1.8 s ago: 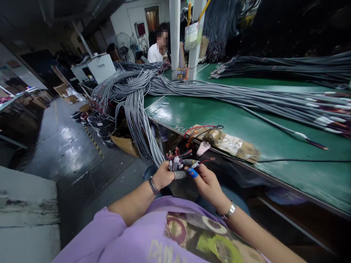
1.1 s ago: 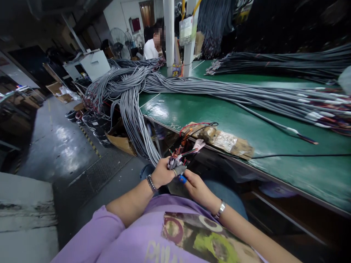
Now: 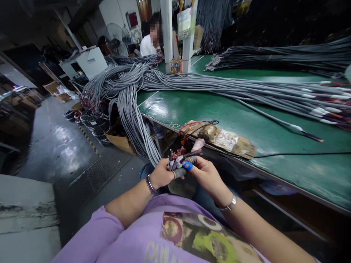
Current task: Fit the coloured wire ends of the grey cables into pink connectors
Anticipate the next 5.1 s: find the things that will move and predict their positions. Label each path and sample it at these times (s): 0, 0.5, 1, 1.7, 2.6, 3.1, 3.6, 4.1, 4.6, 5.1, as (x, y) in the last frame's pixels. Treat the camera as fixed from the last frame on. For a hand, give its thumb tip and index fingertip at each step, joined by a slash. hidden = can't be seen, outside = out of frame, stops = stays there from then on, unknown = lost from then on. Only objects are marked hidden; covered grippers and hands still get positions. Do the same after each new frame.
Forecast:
bundle of grey cables with coloured wire ends: (139, 134) (138, 132) (140, 131) (141, 131) stops
left hand: (189, 174)/(184, 173) (184, 163)/(180, 169) (183, 162)/(179, 168) (187, 167)/(180, 172) (190, 163)/(185, 164) (193, 160)/(187, 162) (196, 161)/(188, 164) (190, 163)/(184, 166) (196, 160)/(188, 162) (194, 163)/(185, 164)
right hand: (183, 163)/(185, 167) (186, 161)/(187, 165) (187, 162)/(190, 170) (184, 159)/(184, 163) (204, 140)/(194, 147) (203, 140)/(196, 147) (206, 140)/(196, 146) (203, 142)/(197, 148) (202, 139)/(194, 144) (207, 139)/(195, 146)

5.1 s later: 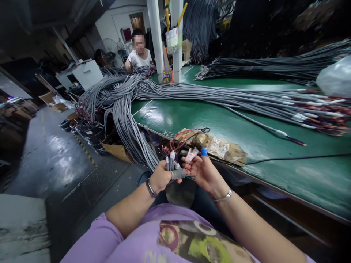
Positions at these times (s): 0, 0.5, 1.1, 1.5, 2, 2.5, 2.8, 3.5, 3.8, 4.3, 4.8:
right hand: (199, 147)/(188, 155) (200, 149)/(189, 155) (198, 148)/(188, 153) (197, 150)/(189, 153) (196, 148)/(190, 153) (198, 151)/(186, 157) (199, 150)/(186, 155) (202, 148)/(188, 154) (186, 169)/(182, 168) (183, 169)/(184, 174) (203, 154)/(190, 161)

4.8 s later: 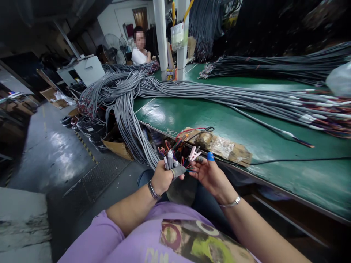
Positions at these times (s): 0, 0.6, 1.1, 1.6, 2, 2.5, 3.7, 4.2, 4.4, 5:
left hand: (187, 167)/(182, 172) (192, 166)/(184, 171) (191, 167)/(184, 172) (185, 165)/(182, 171) (187, 163)/(182, 169) (187, 163)/(182, 168) (194, 179)/(187, 179) (190, 174)/(184, 178) (187, 171)/(182, 176) (192, 166)/(184, 170)
right hand: (207, 153)/(193, 160) (202, 149)/(190, 155) (205, 148)/(193, 153) (201, 150)/(193, 152) (203, 150)/(191, 153) (203, 149)/(191, 153) (186, 170)/(184, 171) (185, 169)/(184, 171) (193, 164)/(189, 170) (205, 149)/(194, 156)

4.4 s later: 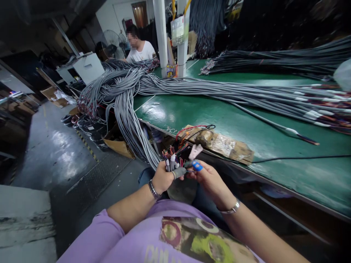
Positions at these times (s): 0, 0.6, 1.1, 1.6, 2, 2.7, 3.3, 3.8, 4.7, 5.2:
left hand: (187, 169)/(182, 174) (192, 165)/(185, 169) (195, 165)/(188, 169) (191, 168)/(185, 173) (192, 164)/(185, 169) (193, 164)/(186, 170) (187, 166)/(184, 171) (189, 163)/(185, 171) (193, 173)/(187, 177) (192, 166)/(187, 173)
right hand: (194, 162)/(190, 168) (205, 147)/(195, 154) (204, 145)/(189, 153) (202, 148)/(193, 153) (201, 146)/(191, 154) (200, 146)/(191, 153) (200, 147)/(193, 150) (205, 150)/(192, 155) (188, 162)/(188, 166) (203, 146)/(194, 154)

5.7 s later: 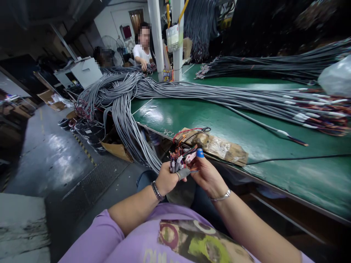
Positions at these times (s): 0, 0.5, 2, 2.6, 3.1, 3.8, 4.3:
left hand: (193, 170)/(187, 174) (185, 168)/(182, 176) (190, 177)/(184, 181) (182, 167)/(180, 173) (187, 166)/(184, 173) (183, 168)/(181, 174) (186, 165)/(183, 172)
right hand: (198, 148)/(189, 156) (195, 152)/(190, 157) (184, 170)/(183, 173) (198, 157)/(193, 161) (198, 148)/(189, 153) (196, 150)/(191, 154) (198, 150)/(185, 155)

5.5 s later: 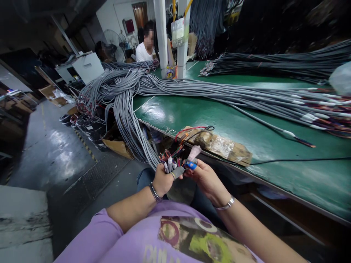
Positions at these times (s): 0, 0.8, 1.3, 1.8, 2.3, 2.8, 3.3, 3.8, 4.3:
bundle of grey cables with coloured wire ends: (138, 135) (138, 135) (138, 135) (135, 137) (133, 139) (129, 141) (131, 142) (132, 139) (136, 137)
left hand: (184, 167)/(181, 174) (184, 159)/(182, 167) (183, 161)/(182, 169) (182, 166)/(179, 166) (183, 183)/(182, 173) (172, 172)/(170, 171) (185, 183)/(184, 170) (182, 172)/(179, 176) (188, 180)/(184, 180)
right hand: (188, 163)/(188, 165) (201, 149)/(192, 158) (201, 146)/(193, 150) (202, 153)/(193, 157) (176, 178)/(175, 174) (183, 178)/(180, 176) (179, 180)/(182, 184) (185, 172)/(184, 173) (185, 169)/(186, 174)

